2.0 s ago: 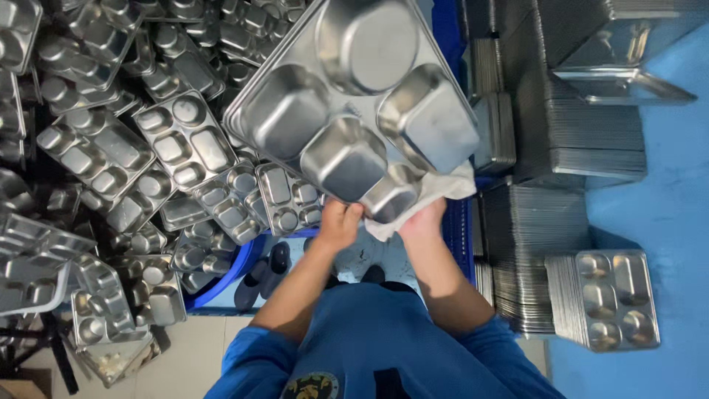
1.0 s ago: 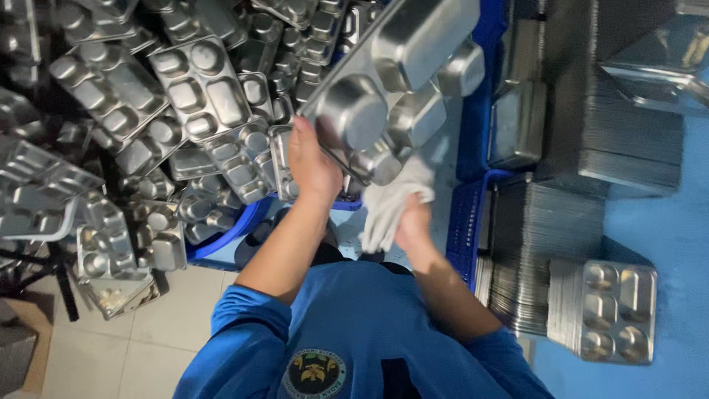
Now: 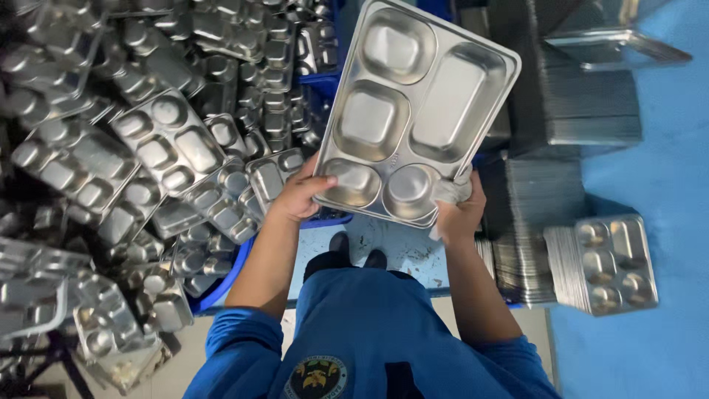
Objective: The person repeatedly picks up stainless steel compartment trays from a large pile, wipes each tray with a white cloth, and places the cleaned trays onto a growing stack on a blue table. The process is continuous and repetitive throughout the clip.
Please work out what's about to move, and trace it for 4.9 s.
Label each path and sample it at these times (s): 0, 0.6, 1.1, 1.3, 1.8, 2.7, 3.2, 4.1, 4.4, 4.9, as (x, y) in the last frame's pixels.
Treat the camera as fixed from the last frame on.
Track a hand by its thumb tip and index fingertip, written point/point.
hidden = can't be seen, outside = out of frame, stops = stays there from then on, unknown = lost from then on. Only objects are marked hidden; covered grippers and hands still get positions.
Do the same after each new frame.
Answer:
white cloth: (450, 197) (530, 177) (482, 263) (476, 286) (536, 359) (386, 218) (262, 229) (200, 208) (203, 236) (183, 245)
steel compartment tray: (415, 116) (530, 147) (535, 134) (574, 202) (595, 293) (572, 296) hidden hidden hidden hidden
left hand: (333, 183)/(338, 147) (389, 187)/(417, 161) (458, 209)/(458, 205) (492, 268)/(509, 240) (528, 251)/(526, 235) (352, 215)/(346, 189) (243, 245)/(210, 242) (192, 240)/(198, 245) (211, 228)/(227, 226) (183, 265)/(183, 254)
right hand: (436, 185)/(448, 168) (477, 191)/(521, 162) (502, 261)/(514, 246) (503, 274)/(499, 262) (565, 343)/(557, 343) (421, 197)/(393, 194) (264, 215)/(258, 201) (205, 180)/(212, 176) (224, 235)/(205, 227) (218, 196)/(208, 188)

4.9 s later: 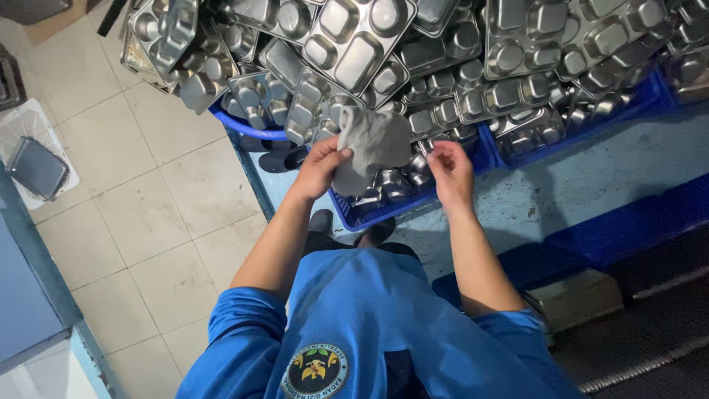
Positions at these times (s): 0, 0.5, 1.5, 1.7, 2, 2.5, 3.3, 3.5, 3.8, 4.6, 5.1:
white cloth: (371, 144) (399, 147) (399, 118) (400, 130) (393, 132) (392, 159) (255, 146) (296, 136) (348, 122) (365, 115) (381, 130)
left hand: (349, 152)/(360, 145) (385, 167)/(383, 150) (312, 125)/(304, 118) (312, 129)/(305, 126) (300, 128)/(291, 128) (336, 177)/(328, 183) (307, 129)/(314, 126) (293, 113)/(299, 105) (277, 119)/(278, 103) (269, 137)/(259, 118) (277, 142)/(267, 133)
right hand: (427, 157)/(433, 142) (391, 167)/(388, 158) (488, 111)/(492, 103) (488, 112)/(491, 103) (489, 117)/(487, 107) (466, 123)/(462, 114) (436, 134)/(440, 125) (394, 158)/(394, 148) (423, 141)/(419, 124) (465, 107)/(463, 100) (489, 96)/(486, 94)

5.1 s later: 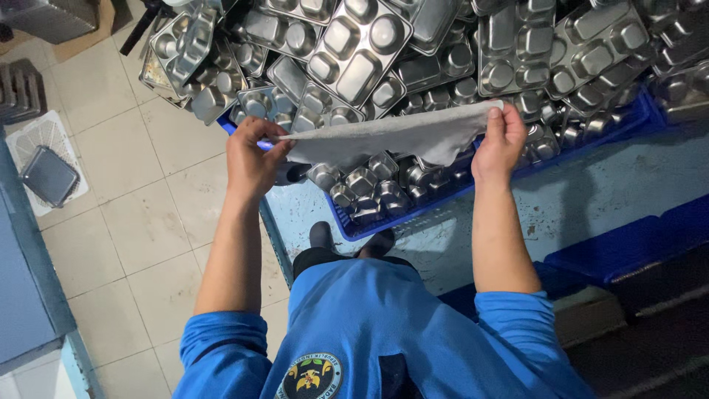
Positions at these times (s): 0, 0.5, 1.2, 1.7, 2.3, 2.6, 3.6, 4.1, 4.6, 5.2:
white cloth: (390, 137) (401, 131) (427, 141) (421, 176) (377, 156) (367, 123) (438, 78) (435, 74) (455, 92) (401, 130)
steel compartment tray: (358, 52) (358, 52) (358, 52) (358, 52) (358, 52) (358, 52) outside outside outside outside
left hand: (290, 144)/(281, 135) (298, 148)/(297, 145) (332, 174)/(332, 160) (388, 161)/(391, 149) (368, 145)/(373, 120) (400, 155)/(420, 133) (363, 62)/(350, 41) (359, 64)/(348, 53) (359, 39)/(363, 51) (355, 60)/(375, 60)
right hand: (495, 110)/(492, 107) (503, 106)/(498, 105) (524, 120)/(519, 117) (453, 119)/(429, 110) (412, 134)/(412, 131) (423, 143)/(415, 147) (452, 73)/(449, 68) (441, 68)/(449, 64) (461, 84)/(472, 78) (388, 145)/(395, 122)

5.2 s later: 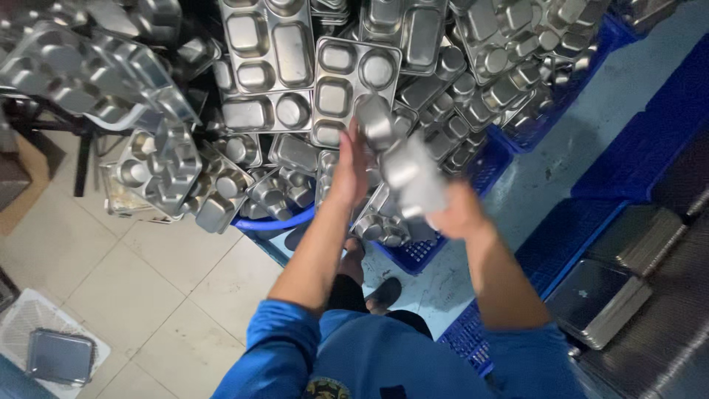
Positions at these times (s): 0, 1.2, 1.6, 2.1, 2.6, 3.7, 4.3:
white cloth: (423, 183) (605, 237) (611, 229) (540, 239) (505, 281) outside outside
steel compartment tray: (393, 161) (481, 181) (524, 206) (531, 228) (571, 233) outside outside
left hand: (342, 138)/(356, 124) (408, 177)/(426, 178) (470, 179)/(475, 170) (502, 198)/(510, 183) (510, 203)/(519, 192) outside outside
right hand: (418, 202)/(414, 179) (600, 260)/(633, 235) (575, 250)/(608, 223) (481, 265)/(521, 234) (521, 281)/(513, 270) outside outside

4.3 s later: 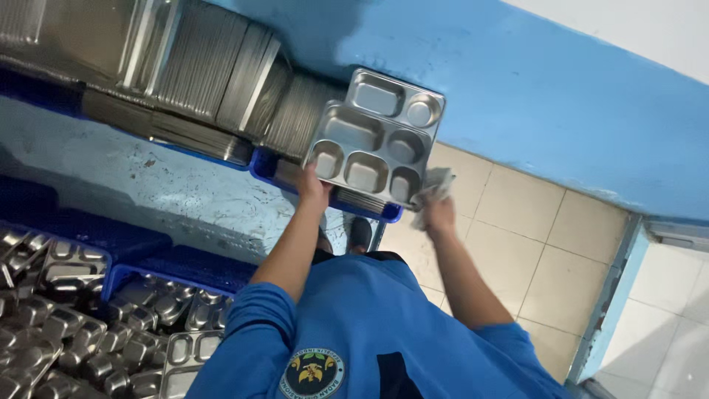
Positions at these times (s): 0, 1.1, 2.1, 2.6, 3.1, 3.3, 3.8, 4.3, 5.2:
white cloth: (433, 194) (209, 272) (191, 373) (193, 361) outside outside (81, 390) outside (123, 362)
steel compartment tray: (368, 155) (381, 118) stops
steel compartment tray: (194, 360) (194, 360) (194, 360) (177, 368) outside outside outside outside (19, 381)
left hand: (310, 159)/(314, 153) (214, 278)/(213, 263) outside outside outside outside outside outside outside
right hand: (428, 191)/(430, 186) (242, 238)/(239, 224) (193, 371)/(194, 370) (201, 371)/(205, 363) outside outside outside/(93, 395) outside (115, 382)/(111, 374)

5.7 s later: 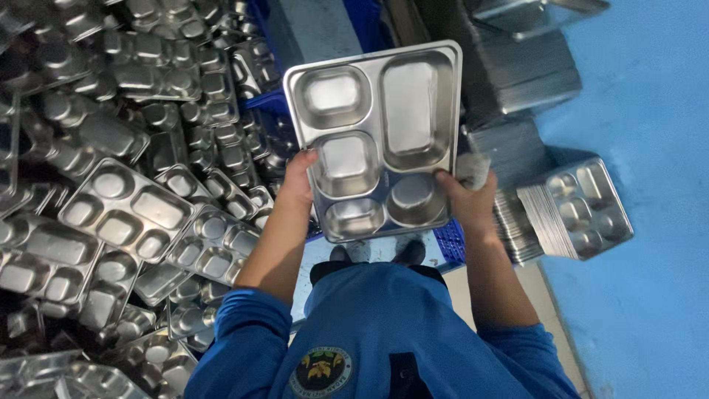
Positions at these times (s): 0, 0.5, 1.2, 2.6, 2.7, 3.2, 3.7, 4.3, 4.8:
white cloth: (472, 171) (510, 230) (556, 280) (265, 230) (252, 232) (237, 235) (194, 264) (272, 287) (286, 249)
steel compartment tray: (374, 141) (505, 109) (592, 209) hidden hidden hidden hidden hidden hidden
steel compartment tray: (213, 246) (213, 246) (213, 246) (226, 265) (227, 262) (221, 253) (182, 256) (247, 251) (255, 262)
left hand: (316, 149)/(332, 137) (459, 143)/(462, 128) (528, 195)/(515, 184) (207, 276)/(199, 281) (196, 280)/(191, 286) (191, 277)/(201, 278) (205, 301)/(218, 287) (239, 300)/(242, 271) (256, 320)/(253, 282)
right hand: (443, 170)/(451, 161) (544, 215)/(533, 205) (572, 277)/(563, 274) (260, 234)/(260, 230) (246, 235)/(247, 231) (229, 246)/(234, 236) (212, 294)/(196, 277) (295, 314)/(262, 298) (289, 272)/(273, 230)

